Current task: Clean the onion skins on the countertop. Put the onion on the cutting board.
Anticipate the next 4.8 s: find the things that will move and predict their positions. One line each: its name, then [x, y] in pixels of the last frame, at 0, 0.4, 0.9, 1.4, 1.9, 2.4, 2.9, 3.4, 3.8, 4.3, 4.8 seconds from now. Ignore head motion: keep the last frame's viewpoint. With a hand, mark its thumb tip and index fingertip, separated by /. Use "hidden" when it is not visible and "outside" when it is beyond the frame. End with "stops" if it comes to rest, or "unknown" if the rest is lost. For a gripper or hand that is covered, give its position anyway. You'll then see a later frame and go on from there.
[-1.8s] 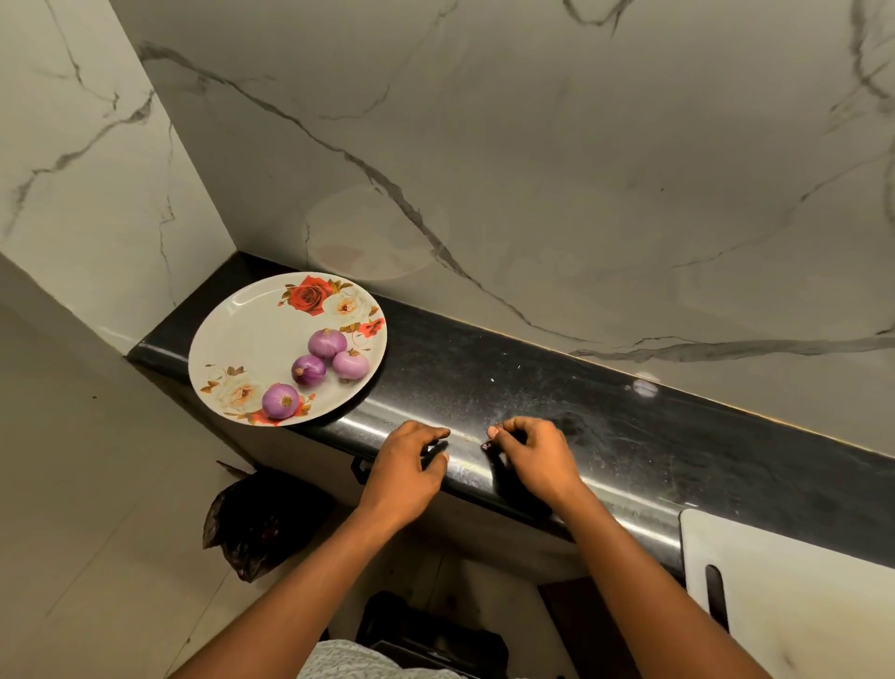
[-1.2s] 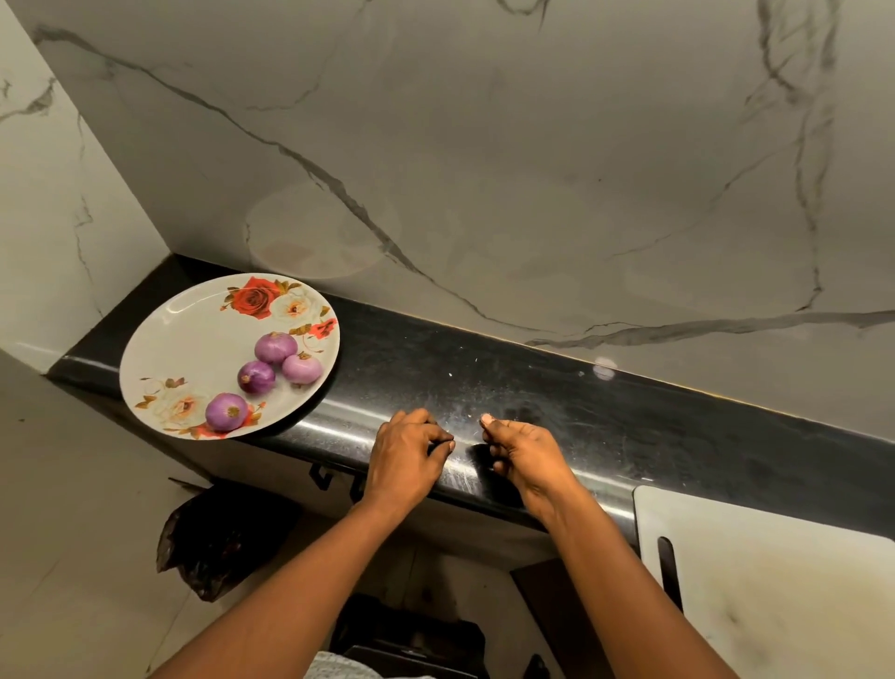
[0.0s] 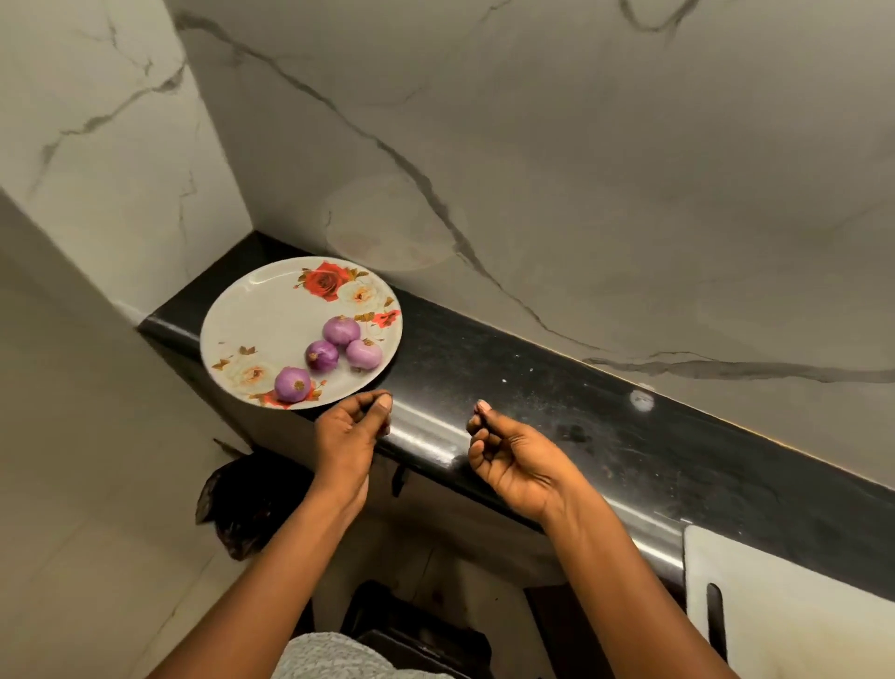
white cutting board: [811, 623] [811, 623] [811, 623] [811, 623] [811, 623] [811, 623] [811, 623] [811, 623] [811, 623] [796, 674] [728, 602]
small onion skin scraps: [478, 414] [291, 463] [243, 481] hidden hidden hidden hidden hidden hidden hidden hidden
left hand: [388, 400]/[390, 394] [250, 490]/[247, 480] [206, 509]/[205, 508] [230, 499]/[225, 493] [215, 487]/[216, 486] [202, 496]/[198, 490] [257, 481]/[262, 473] [609, 487]/[618, 471] [737, 609]/[730, 564] [717, 667]/[702, 622] [636, 556]/[649, 529]
right hand: [475, 410]/[472, 416] [285, 461]/[281, 462] [241, 481]/[238, 482] [257, 479]/[256, 478] [243, 476]/[241, 470] [222, 485]/[217, 481] [314, 473]/[305, 465] [724, 510]/[712, 488] [865, 633]/[860, 609] outside outside

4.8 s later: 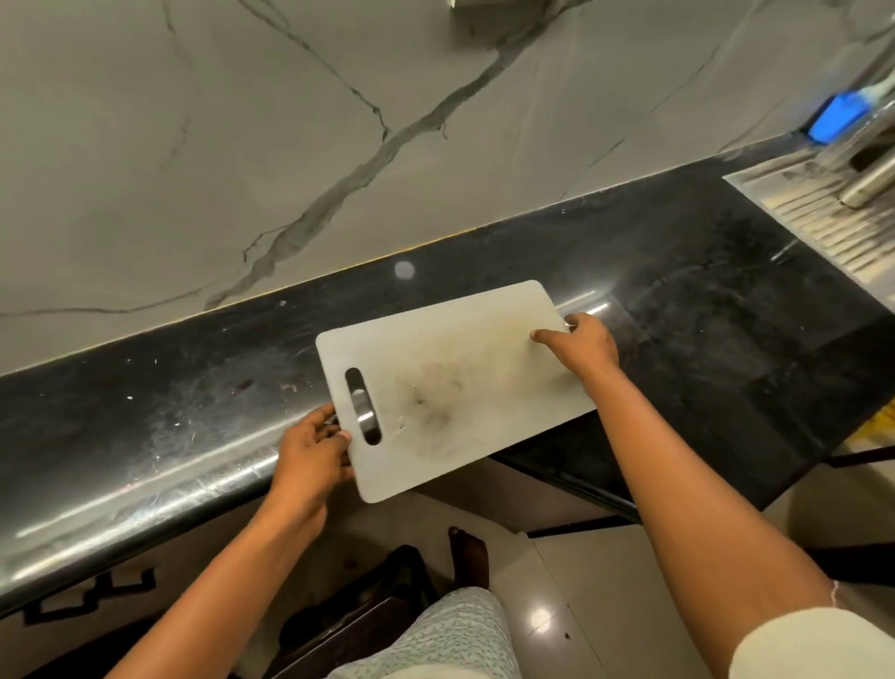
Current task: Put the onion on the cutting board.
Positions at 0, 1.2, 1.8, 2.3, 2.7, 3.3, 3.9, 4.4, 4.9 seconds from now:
white cutting board: [450, 388] [210, 399] [194, 403] stops
peeled purple onion with brown tip: outside outside outside outside outside outside [118, 408] stops
pale pink peeled onion: outside outside outside outside outside [23, 416] [181, 389] [176, 392] [153, 395]
left hand: [341, 436]/[342, 404] [51, 473]/[33, 453] [5, 459]/outside outside outside outside [130, 390]/[111, 394] [125, 389]/[96, 392] [19, 407]/outside
right hand: [533, 331]/[566, 320] [316, 360]/[332, 336] [230, 354]/[243, 314] outside outside outside [163, 408]/[171, 368] [165, 416]/[161, 366] [84, 411]/[85, 352]

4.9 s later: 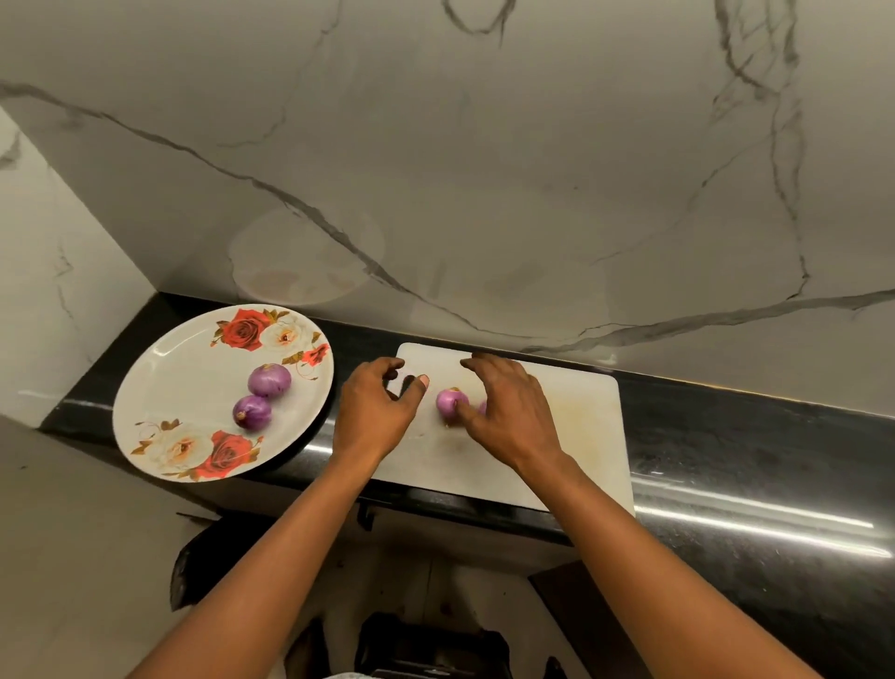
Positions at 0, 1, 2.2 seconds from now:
dark purple peeled onion: [252, 412] [246, 407] [536, 411]
peeled purple onion: [270, 379] [261, 380] [588, 407]
left hand: [422, 374]/[398, 357] [248, 401]/[241, 400] [552, 428]/[543, 402]
right hand: [450, 398]/[466, 355] [250, 381]/[269, 358] [579, 425]/[589, 398]

